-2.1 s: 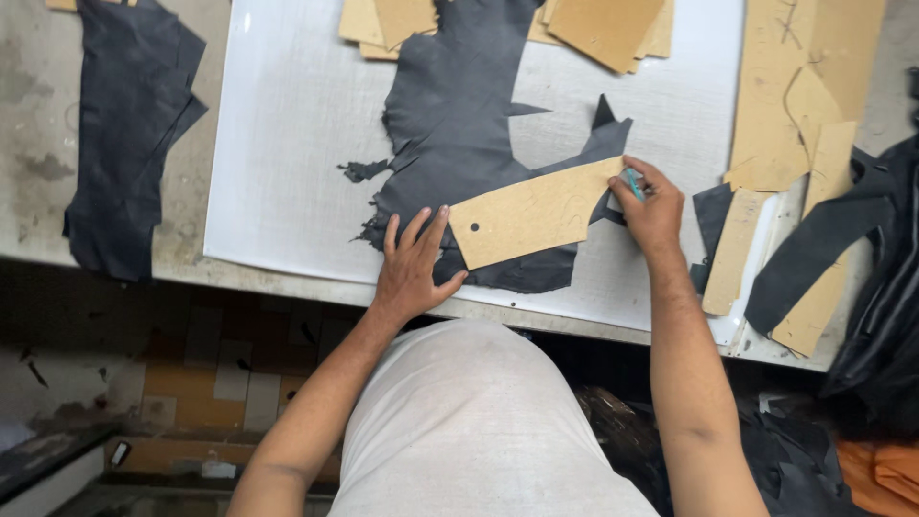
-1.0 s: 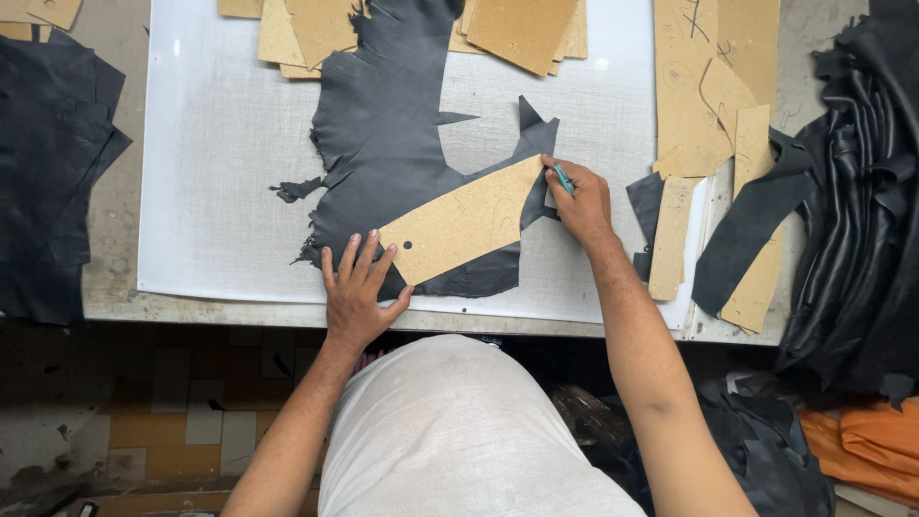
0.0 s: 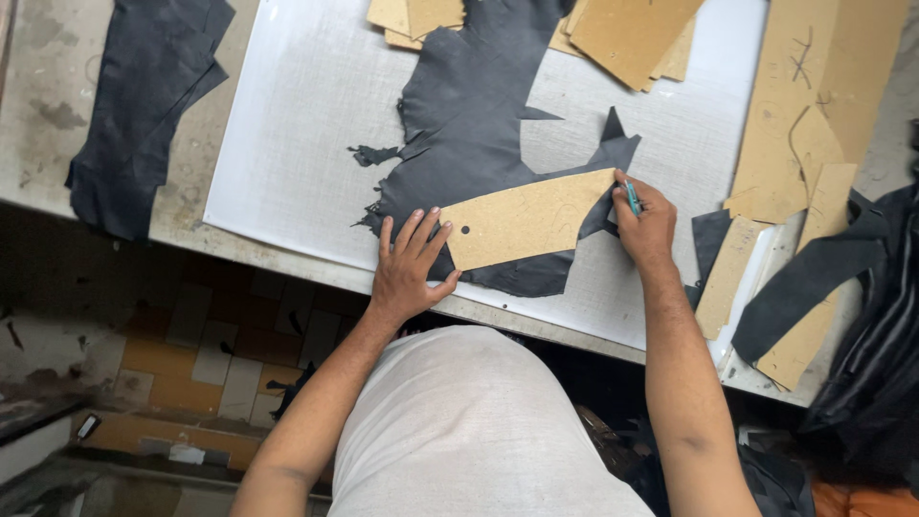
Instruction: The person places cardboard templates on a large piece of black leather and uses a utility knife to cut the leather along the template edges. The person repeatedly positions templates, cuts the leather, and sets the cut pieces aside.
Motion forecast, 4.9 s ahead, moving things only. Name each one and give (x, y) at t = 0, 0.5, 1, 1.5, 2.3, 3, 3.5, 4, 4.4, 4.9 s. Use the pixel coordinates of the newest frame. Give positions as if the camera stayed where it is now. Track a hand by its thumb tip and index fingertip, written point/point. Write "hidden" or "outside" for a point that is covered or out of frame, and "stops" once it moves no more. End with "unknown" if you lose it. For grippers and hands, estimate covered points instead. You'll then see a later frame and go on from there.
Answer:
tapered XL cardboard template: (524, 221) (539, 210) (515, 220) (529, 218) (537, 232) (540, 228) (536, 234) (536, 239) (539, 242) (526, 249)
teal utility knife: (632, 197) (481, 201) (591, 171) (621, 232) (611, 248) (603, 261) (614, 287) (628, 203) (613, 208) (595, 214)
left hand: (458, 276)/(448, 226) (507, 300)/(506, 248) (507, 297)/(504, 249) (486, 246)/(490, 240) (487, 223)/(561, 220) (488, 222)/(561, 216) (519, 219)/(551, 218) (536, 212)/(596, 191) (528, 220)/(594, 192) (531, 218)/(594, 193)
right hand: (616, 190)/(621, 174) (495, 211)/(485, 193) (536, 200)/(512, 184) (605, 231)/(606, 214) (473, 313)/(468, 287) (545, 272)/(531, 262) (603, 293)/(599, 274) (621, 206)/(626, 182) (618, 228)/(619, 205) (590, 214)/(606, 199)

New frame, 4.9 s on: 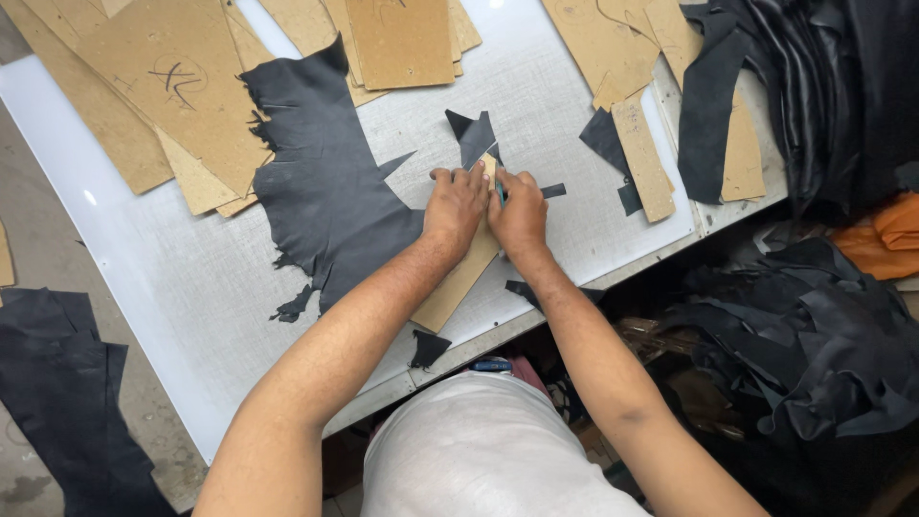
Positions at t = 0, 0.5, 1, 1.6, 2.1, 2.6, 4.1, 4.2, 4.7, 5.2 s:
tapered XL cardboard template: (471, 261) (471, 242) (477, 312) (511, 347) (452, 254) (461, 91) stops
large ragged black leather piece: (323, 187) (323, 187) (323, 187) (323, 187) (323, 187) (333, 247) (404, 246) (403, 247) (401, 254) (401, 258)
teal utility knife: (500, 191) (521, 183) (544, 175) (489, 225) (549, 188) (460, 147) (534, 185) (529, 188) (571, 169) (556, 165)
tapered black leather panel: hidden hidden (448, 242) (446, 284) (489, 240) (489, 29) stops
left hand: (455, 234)/(486, 175) (465, 236)/(477, 189) (453, 351)/(427, 305) (464, 360)/(456, 353) (420, 289)/(417, 278) (359, 351)/(338, 356) (393, 298)/(338, 258) (399, 297)/(338, 255) (550, 292)/(527, 222) (344, 259)/(285, 224)
right hand: (496, 194)/(499, 172) (552, 228)/(536, 212) (521, 194)/(528, 164) (486, 260)/(479, 247) (527, 224)/(508, 201) (437, 159)/(424, 146) (509, 187)/(529, 186) (511, 186)/(530, 187) (547, 163)/(545, 170) (538, 164)/(530, 167)

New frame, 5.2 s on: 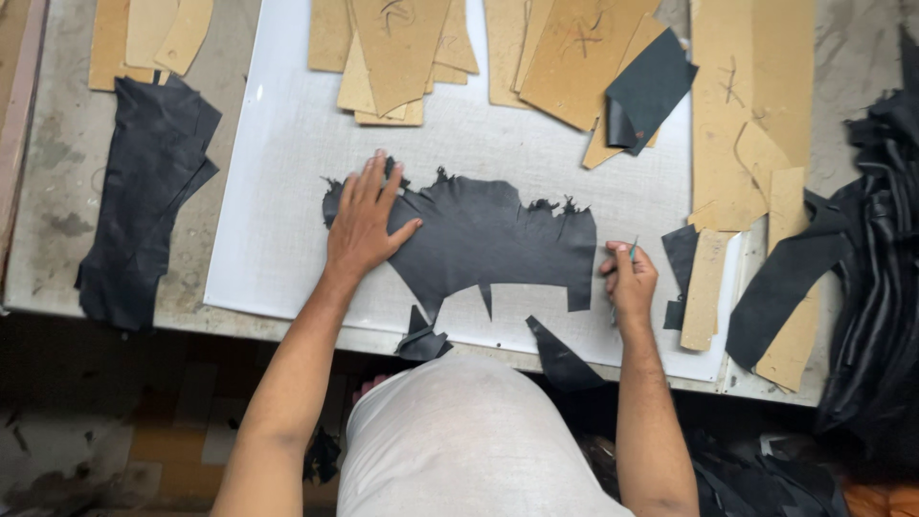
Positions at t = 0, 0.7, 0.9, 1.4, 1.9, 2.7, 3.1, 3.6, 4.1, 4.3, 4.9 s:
tapered XL cardboard template: (603, 138) (603, 138) (663, 84) (569, 177) (479, 253) (483, 247) (483, 249) (479, 248) (471, 252) (481, 247) (483, 247)
large ragged black leather piece: (467, 240) (462, 217) stops
teal utility knife: (632, 254) (636, 166) (647, 197) (629, 283) (583, 274) (591, 281) (595, 282) (537, 219) hidden hidden hidden
left hand: (416, 219)/(393, 163) (390, 205)/(368, 163) (391, 205)/(371, 162) (400, 248)/(395, 214) (424, 289)/(422, 260) (423, 286)/(416, 256) (422, 286)/(420, 260) (467, 285)/(468, 256) (477, 284)/(472, 260) (477, 286)/(473, 260) (474, 286)/(484, 253)
right hand: (616, 244)/(608, 244) (614, 141)/(641, 149) (660, 144)/(659, 144) (615, 261)/(614, 237) (569, 278)/(565, 260) (569, 275)/(573, 259) (569, 278)/(574, 262) (539, 229)/(535, 210) (455, 228)/(439, 214) (541, 222)/(523, 207) (560, 256)/(554, 243)

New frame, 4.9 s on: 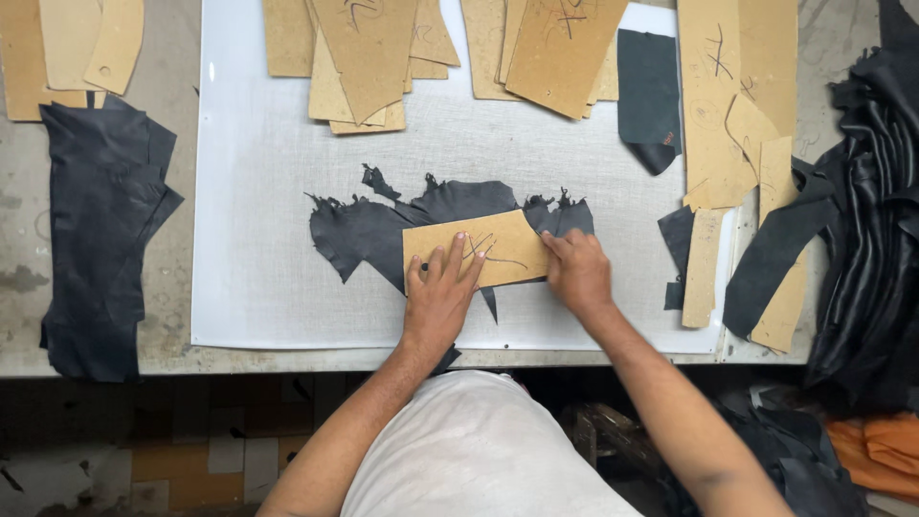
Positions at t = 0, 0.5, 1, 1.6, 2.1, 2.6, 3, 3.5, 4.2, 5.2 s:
tapered XL cardboard template: (480, 251) (481, 255) (496, 255) (492, 255) (494, 259) (500, 258) (486, 257) (482, 253) (483, 251) (361, 179)
teal utility knife: hidden (586, 273) (546, 313) (582, 279) (516, 329) (550, 321) (576, 314) (607, 306) (653, 261) (562, 264)
tapered black leather panel: (648, 98) (648, 98) (648, 98) (648, 98) (648, 98) (648, 98) (648, 98) (648, 98) (648, 98) (483, 238)
left hand: (472, 289)/(480, 255) (476, 280)/(499, 254) (476, 253)/(511, 242) (469, 255)/(520, 235) (488, 239)/(518, 241) (473, 230)/(520, 237) (462, 229)/(517, 215) (376, 209)/(359, 180) (501, 300)/(499, 254) (441, 244)/(433, 223)
right hand: (556, 248)/(549, 235) (582, 279)/(587, 264) (537, 309)/(537, 291) (526, 291)/(508, 283) (511, 337)/(503, 320) (397, 258)/(406, 247) (422, 337)/(419, 313) (564, 302)/(593, 285) (627, 258)/(628, 243) (538, 276)/(537, 246)

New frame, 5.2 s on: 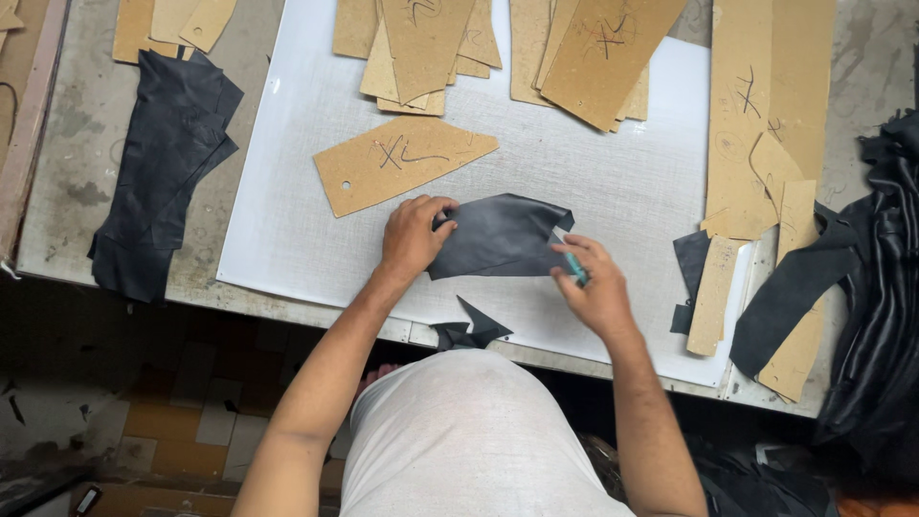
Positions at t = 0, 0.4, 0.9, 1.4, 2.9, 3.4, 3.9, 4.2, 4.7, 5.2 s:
tapered XL cardboard template: (398, 159) (398, 159) (398, 159) (398, 159) outside outside outside outside outside hidden
teal utility knife: (573, 263) (542, 295) (575, 273) (578, 273) hidden hidden hidden (588, 278) (564, 281) (744, 337)
tapered black leather panel: (501, 231) (512, 236) (205, 138) (172, 106) hidden hidden hidden hidden hidden hidden
tapered black leather panel: (495, 264) (513, 261) (215, 148) (172, 119) hidden hidden hidden hidden hidden hidden
left hand: (461, 230)/(456, 210) (474, 234)/(460, 221) (158, 163)/(130, 129) (237, 194)/(227, 163) outside outside (448, 278)/(460, 241) (451, 283)/(461, 244) (454, 288)/(456, 239) (500, 308)/(511, 290)
right hand: (549, 273)/(551, 242) (528, 298)/(537, 255) (544, 269)/(547, 258) (550, 262)/(551, 262) unknown

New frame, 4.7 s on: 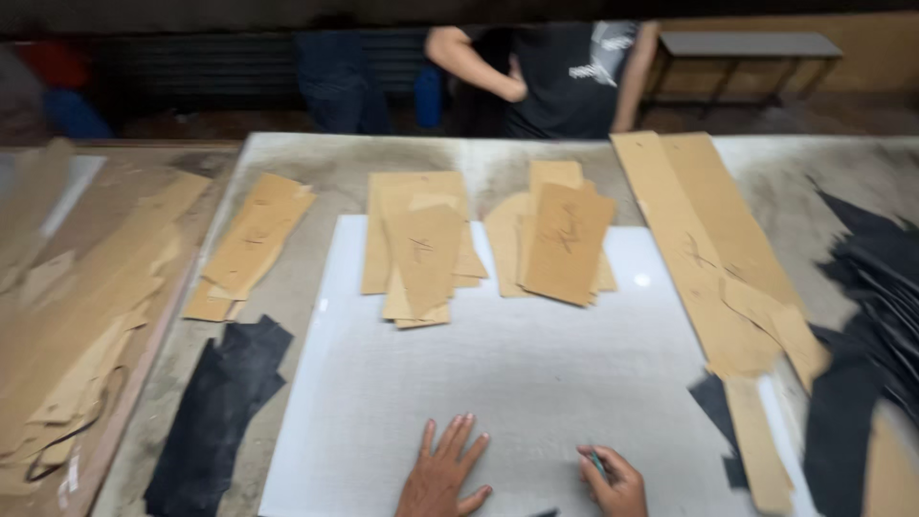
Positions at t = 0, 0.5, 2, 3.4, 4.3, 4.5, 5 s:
teal utility knife: (599, 464) (821, 497) (773, 492) (795, 459) (712, 448) (794, 498) outside
pale rectangular cardboard template: (757, 445) (757, 445) (746, 463) (732, 441) (730, 428) (754, 469) (722, 475)
narrow slanted XL cardboard template: hidden hidden (640, 373) (599, 374) stops
small black leather strip: (717, 419) (717, 419) (613, 403) (541, 412) (531, 402) (584, 424) (691, 472)
left hand: (488, 492)/(481, 437) (540, 508)/(546, 484) (618, 388)/(620, 391) (500, 395)/(491, 379) (498, 391)/(491, 388) (585, 420)/(580, 411) (722, 464)/(721, 448)
right hand: (579, 448)/(578, 438) (791, 485)/(804, 481) (747, 473)/(740, 459) (756, 443)/(765, 422) (688, 451)/(721, 428) (748, 493)/(787, 485) (743, 504)/(742, 505)

